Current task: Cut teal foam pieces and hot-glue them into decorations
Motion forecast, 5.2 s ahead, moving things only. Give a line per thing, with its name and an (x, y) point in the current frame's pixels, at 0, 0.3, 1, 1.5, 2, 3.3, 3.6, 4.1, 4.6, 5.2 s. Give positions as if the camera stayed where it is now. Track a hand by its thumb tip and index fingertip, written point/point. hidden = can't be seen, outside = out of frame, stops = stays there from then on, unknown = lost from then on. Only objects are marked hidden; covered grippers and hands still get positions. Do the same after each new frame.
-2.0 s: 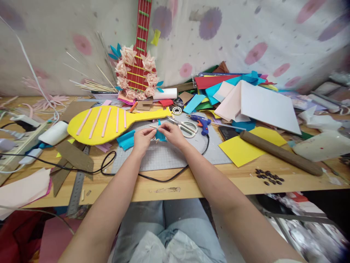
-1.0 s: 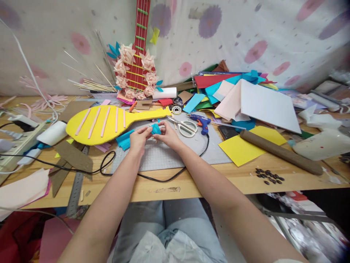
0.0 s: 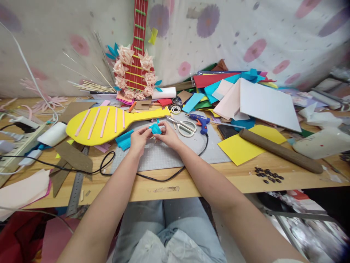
small teal paper roll: (156, 129) (159, 134) (160, 135) (161, 135) (160, 135) (161, 135) (162, 134) (161, 134) (160, 135) (156, 130)
left hand: (154, 128)/(152, 128) (158, 131)/(156, 130) (159, 130)/(158, 130) (161, 131)/(160, 130) (157, 131)/(156, 130) (158, 133)/(156, 127) (160, 132)/(159, 128) (158, 131)/(155, 128) (157, 131)/(153, 128) (152, 129)/(142, 130)
right hand: (154, 136)/(156, 127) (156, 128)/(160, 123) (158, 129)/(160, 123) (158, 127)/(162, 131) (158, 128)/(160, 130) (157, 127)/(160, 132) (159, 127)/(161, 131) (158, 126)/(161, 130) (157, 126)/(160, 132) (152, 136)/(156, 128)

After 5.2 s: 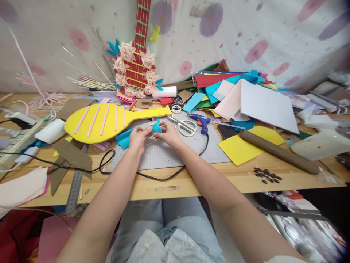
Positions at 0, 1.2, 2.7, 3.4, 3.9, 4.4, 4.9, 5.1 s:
left hand: (153, 127)/(143, 128) (157, 131)/(148, 128) (155, 128)/(154, 128) (157, 126)/(157, 129) (157, 127)/(156, 129) (159, 130)/(158, 127) stops
right hand: (153, 135)/(156, 127) (156, 135)/(160, 127) (152, 138)/(156, 128) (155, 136)/(158, 125) (154, 136)/(156, 123) (154, 135)/(155, 126) (159, 126)/(158, 128) (159, 127)/(158, 129)

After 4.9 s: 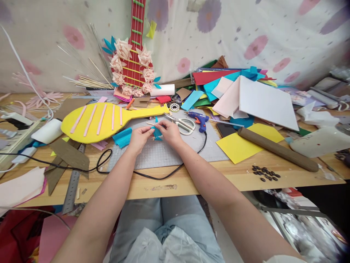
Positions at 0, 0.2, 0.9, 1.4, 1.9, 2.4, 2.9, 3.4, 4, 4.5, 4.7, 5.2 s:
left hand: (157, 130)/(155, 127) (157, 129)/(156, 127) (159, 133)/(157, 126) (157, 131)/(153, 123) (156, 131)/(152, 127) (156, 130)/(152, 128) (153, 126)/(148, 126) (150, 123)/(154, 126) (152, 125)/(151, 126) (151, 126)/(150, 126) stops
right hand: (156, 125)/(155, 127) (156, 126)/(155, 128) (155, 128)/(157, 131) (154, 127)/(157, 132) (156, 130)/(154, 131) (155, 130)/(154, 131) (149, 135)/(154, 126) (152, 134)/(155, 125) (152, 132)/(156, 125) stops

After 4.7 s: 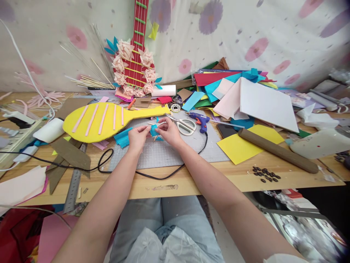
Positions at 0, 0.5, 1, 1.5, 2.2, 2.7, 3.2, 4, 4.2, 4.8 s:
small teal paper roll: (154, 131) (153, 131) (149, 129) (147, 127) (141, 123) (143, 123) (143, 124) (145, 125) (145, 127) (149, 127)
white-handled scissors: (183, 126) (183, 126) (183, 126) (178, 124) (159, 134) (160, 134) (160, 133) (162, 132) (164, 131) (175, 130)
left hand: (152, 126)/(151, 126) (151, 127)/(150, 126) (146, 125)/(145, 125) (143, 125)/(142, 125) (138, 124)/(138, 123) (139, 124)/(138, 123) (139, 124)/(138, 124) (140, 124)/(140, 124) (141, 124)/(141, 124) (147, 124)/(147, 123)
right hand: (156, 130)/(159, 124) (155, 130)/(158, 124) (176, 121)/(179, 122) (183, 128)/(186, 126) (157, 144)/(166, 136) (156, 142)/(166, 136) (160, 138)/(169, 134) (161, 136)/(168, 133) (163, 135)/(172, 133) (195, 122)/(198, 119)

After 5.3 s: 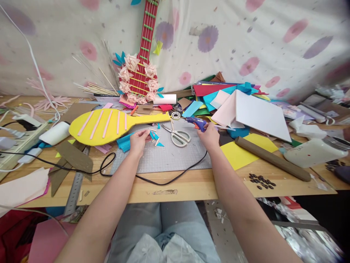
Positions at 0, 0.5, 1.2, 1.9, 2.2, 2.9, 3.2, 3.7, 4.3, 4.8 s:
small teal paper roll: (151, 134) (149, 135) (150, 137) (150, 138) (151, 138) (153, 140) stops
blue hot glue gun: (197, 123) (179, 119) (170, 135) (170, 136) (170, 135) (172, 133) (173, 132) (172, 132) (172, 134) (178, 127)
left hand: (151, 129)/(150, 130) (149, 129)/(147, 130) (150, 132)/(149, 132) (150, 132)/(150, 132) (151, 133)/(150, 133) (154, 135)/(153, 135) stops
right hand: (200, 130)/(204, 126) (175, 132)/(177, 127) (168, 140)/(170, 140) (168, 142)/(168, 137) (167, 141)/(169, 138) (169, 139)/(172, 139) (169, 138)/(172, 139) (170, 138)/(172, 138) (169, 139)/(172, 139) (175, 133)/(177, 132)

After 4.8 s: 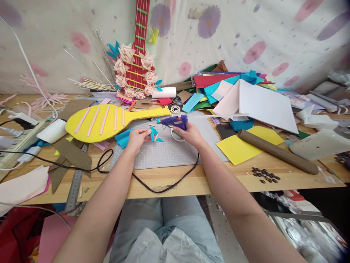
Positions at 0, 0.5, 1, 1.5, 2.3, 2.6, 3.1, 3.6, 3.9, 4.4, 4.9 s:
small teal paper roll: (152, 135) (149, 131) (146, 130) (146, 128) (147, 124) (154, 131) (156, 131) (158, 133) stops
blue hot glue gun: (177, 121) (198, 116) (198, 118) stops
left hand: (153, 130)/(152, 131) (147, 126)/(147, 126) (144, 123)/(143, 125) (144, 121)/(143, 124) (142, 119)/(145, 119) (157, 128)/(155, 135) (159, 130)/(157, 135) (162, 133)/(160, 136) (161, 134)/(159, 135) (160, 132)/(159, 136) (162, 135)/(161, 134)
right hand: (173, 127)/(176, 126) (194, 119)/(199, 119) (194, 129)/(204, 128) (157, 129)/(162, 130) (150, 127)/(150, 127) (157, 132)/(157, 133) (154, 128)/(161, 122) (157, 130)/(165, 123) stops

